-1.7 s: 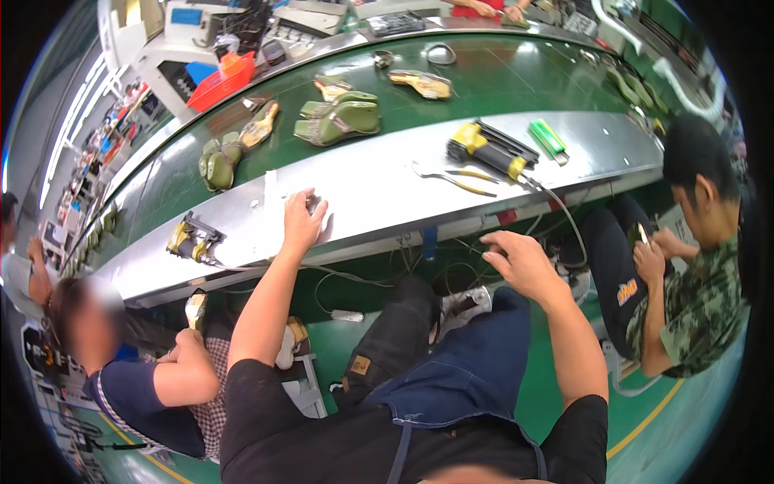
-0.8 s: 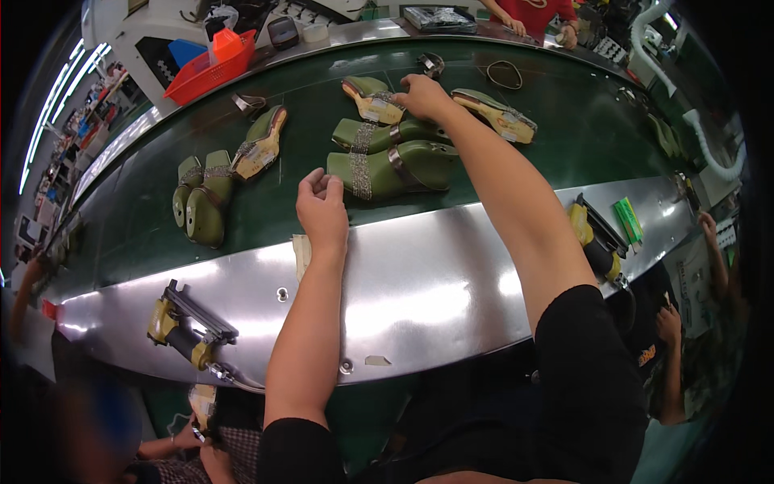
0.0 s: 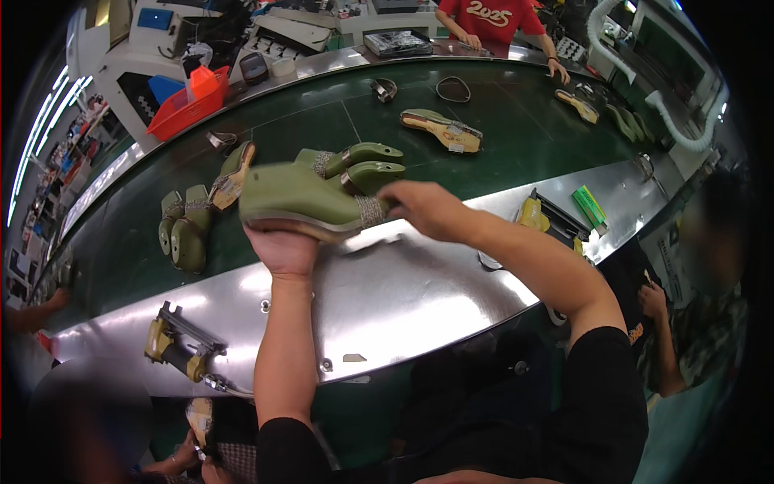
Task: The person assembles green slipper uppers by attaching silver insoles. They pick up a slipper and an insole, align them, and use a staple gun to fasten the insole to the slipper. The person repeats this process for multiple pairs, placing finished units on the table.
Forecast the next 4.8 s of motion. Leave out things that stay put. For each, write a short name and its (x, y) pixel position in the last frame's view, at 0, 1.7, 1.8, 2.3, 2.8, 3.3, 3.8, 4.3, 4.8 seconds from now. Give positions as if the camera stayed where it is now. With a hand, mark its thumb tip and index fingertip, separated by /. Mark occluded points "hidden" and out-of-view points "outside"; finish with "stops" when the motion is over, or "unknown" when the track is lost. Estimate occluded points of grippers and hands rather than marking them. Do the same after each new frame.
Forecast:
green shoe last with glitter band: (314, 202) (374, 276) (371, 278) (370, 274) (354, 275) (372, 265) stops
green shoe last with glitter band: (441, 131) (455, 165) (415, 237) (407, 234) (382, 215) (400, 230) stops
silver heel strap loop: (453, 90) (453, 90) (453, 90) (453, 90) (453, 90) (453, 90) (440, 86) (395, 101) (420, 110)
silver heel strap loop: (383, 90) (383, 90) (383, 90) (383, 90) (383, 90) (383, 90) (383, 90) (353, 102) (363, 136)
left hand: (242, 210)/(272, 175) (372, 208)/(375, 196) (368, 208)/(372, 194) (367, 218)/(366, 200) (333, 205)/(329, 191) (314, 192)/(325, 185) (316, 194)/(326, 189) (328, 193)/(334, 187) (335, 178)/(322, 163)
right hand: (389, 214)/(384, 197) (444, 201)/(444, 134) (427, 250)/(418, 186) (424, 245)/(415, 197) (376, 285)/(357, 253) (428, 125)/(430, 115) (437, 105)/(435, 98) (368, 114)/(369, 112) (398, 150)/(397, 143)

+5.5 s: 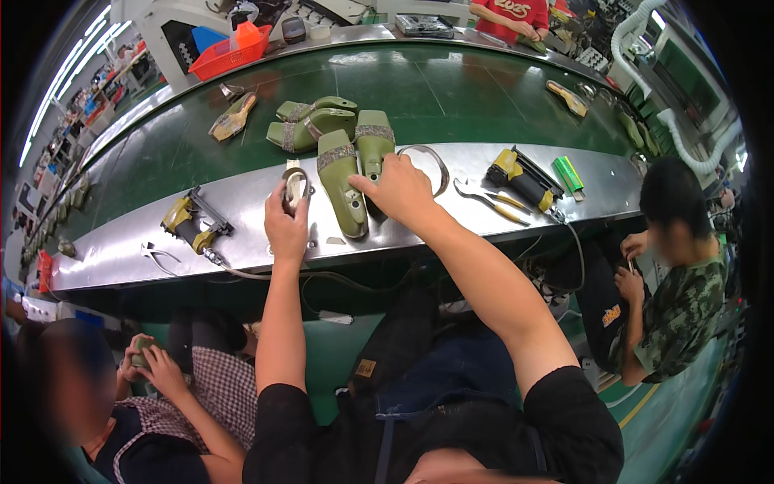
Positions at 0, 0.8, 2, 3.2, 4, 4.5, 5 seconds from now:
green shoe last with glitter band: (375, 148) (413, 175) (447, 185) (447, 185) (502, 336) (486, 378) (492, 356)
silver heel strap loop: (424, 171) (424, 171) (441, 258) (420, 221) (481, 344) (498, 347) (491, 319)
left hand: (300, 199)/(283, 183) (358, 245)/(328, 220) (425, 211)/(444, 214) (421, 161)/(420, 159) (457, 347)/(491, 297) (485, 382)/(478, 342) (495, 350)/(484, 340)
right hand: (361, 175)/(390, 171) (416, 190)/(433, 186) (483, 233)/(467, 227) (435, 244)/(447, 233) (502, 325)/(485, 324) (506, 350)/(498, 345) (495, 317)/(492, 325)

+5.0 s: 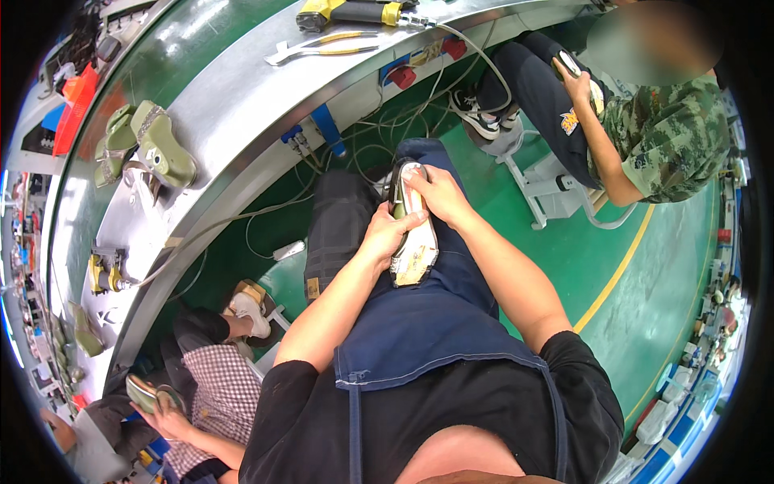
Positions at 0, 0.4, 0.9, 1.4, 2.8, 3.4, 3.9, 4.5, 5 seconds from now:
green shoe last with glitter band: (411, 226) (414, 215) (417, 205) (416, 206) (417, 204) (415, 212) stops
silver heel strap loop: (404, 179) (398, 172) (405, 163) (406, 161) (405, 168) (406, 172) (411, 172) stops
yellow-handled lasting pliers: (321, 47) (321, 47) (321, 47) (321, 47) (321, 47) (321, 47) (321, 47) (336, 73) (460, 197)
left hand: (424, 212)/(411, 205) (404, 189)/(393, 180) (399, 168)/(395, 154) (397, 170)/(397, 155) (414, 186)/(398, 168) (426, 222)/(407, 204) stops
right hand: (404, 174)/(412, 184) (411, 169)/(412, 174) (415, 162)/(412, 156) (416, 168)/(413, 158) (411, 172)/(412, 177) (403, 200)/(401, 208) (418, 179)/(434, 179) (345, 90)/(343, 62) (474, 214)/(475, 202)

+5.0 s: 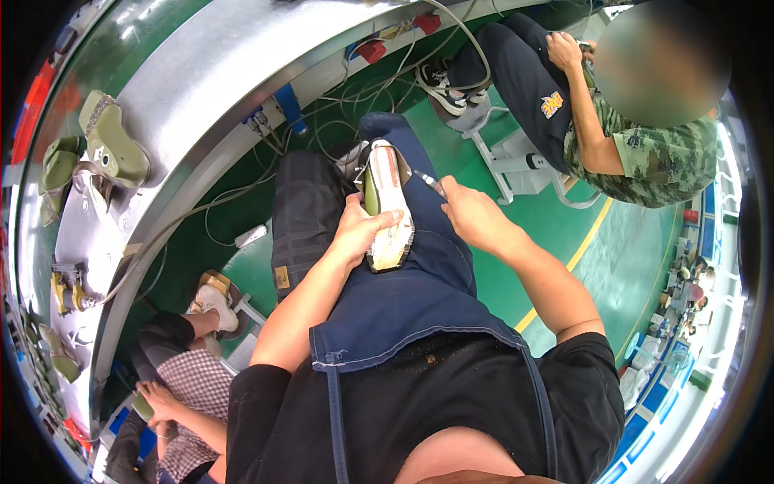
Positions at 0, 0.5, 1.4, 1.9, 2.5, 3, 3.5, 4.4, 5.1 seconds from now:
yellow-handled lasting pliers: (433, 185) (425, 189) (422, 196) (415, 200) (414, 207) hidden hidden (405, 182) (405, 185)
left hand: (399, 213)/(374, 195) (400, 212)/(374, 194) (401, 211)/(376, 193) (388, 173)/(387, 196) (390, 176)/(378, 198) (394, 180)/(382, 199) (398, 197)/(383, 191) (395, 201)/(361, 167) (395, 203)/(362, 173)
right hand: (448, 203)/(449, 191) (451, 208)/(444, 198) (436, 212)/(440, 206) (427, 208)/(430, 196) (432, 217)/(429, 202) (412, 185)/(389, 144) (413, 203)/(392, 164) (423, 194)/(424, 183) (426, 193)/(428, 187)

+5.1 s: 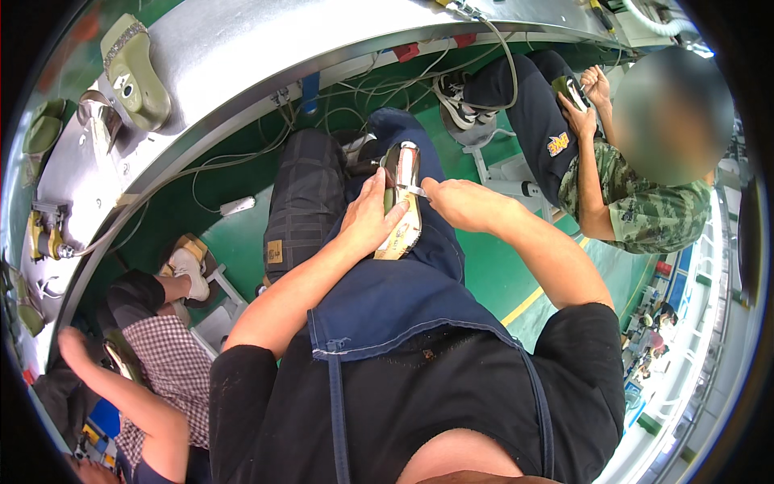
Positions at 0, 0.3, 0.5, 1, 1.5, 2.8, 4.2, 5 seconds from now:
yellow-handled lasting pliers: (420, 191) (421, 192) (420, 193) (422, 202) (448, 3) hidden (346, 3) (346, 3)
yellow and black pneumatic staple gun: (450, 4) (450, 4) (450, 4) (450, 4) (450, 4) (477, 192) outside outside
left hand: (405, 206)/(376, 169) (404, 207)/(378, 170) (403, 202)/(378, 168) (400, 178)/(401, 179) (401, 180)/(392, 183) (400, 177)/(389, 180) (420, 203)/(396, 183) (417, 210)/(395, 170)
right hand: (438, 203)/(440, 197) (447, 204)/(442, 200) (443, 202)/(440, 196) (433, 214)/(435, 204) (454, 27)/(457, 12) (474, 220)/(470, 205) (432, 16)/outside (401, 35)/(401, 12)

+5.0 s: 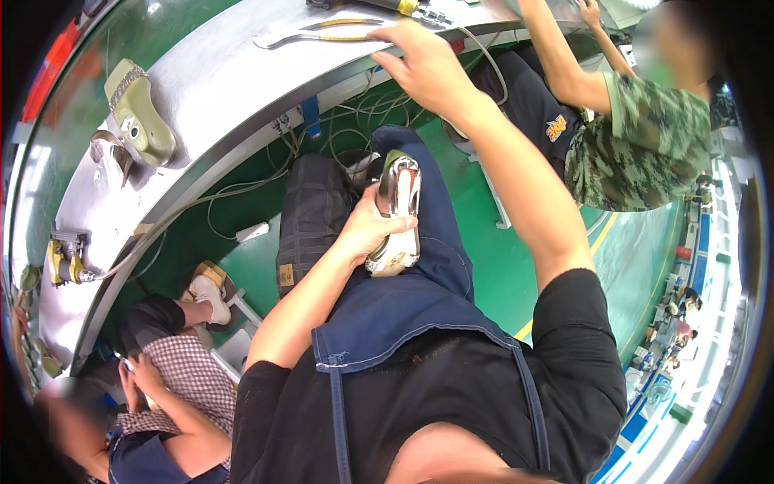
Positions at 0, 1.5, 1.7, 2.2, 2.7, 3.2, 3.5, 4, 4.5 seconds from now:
green shoe last with glitter band: (397, 215) (404, 212) (404, 211) (406, 207) (423, 226) (450, 222) (445, 224) (440, 224) (427, 213)
silver heel strap loop: (403, 180) (412, 270) (412, 268) (416, 265) (432, 289) (449, 283) (445, 285) (442, 284) (428, 260)
left hand: (415, 222)/(393, 186) (411, 216)/(390, 138) (411, 219)/(387, 136) (413, 214)/(384, 132) (420, 212)/(414, 148) (414, 271)/(418, 228) (423, 284)/(422, 275) (422, 285)/(422, 277) (415, 266)/(410, 250)
right hand: (376, 56)/(372, 33) (426, 271)/(445, 266) (425, 268)/(445, 266) (427, 268)/(445, 261) (408, 233)/(446, 183) (428, 227)/(474, 174) (423, 232)/(465, 170) (416, 241)/(454, 170) (411, 232)/(436, 154)

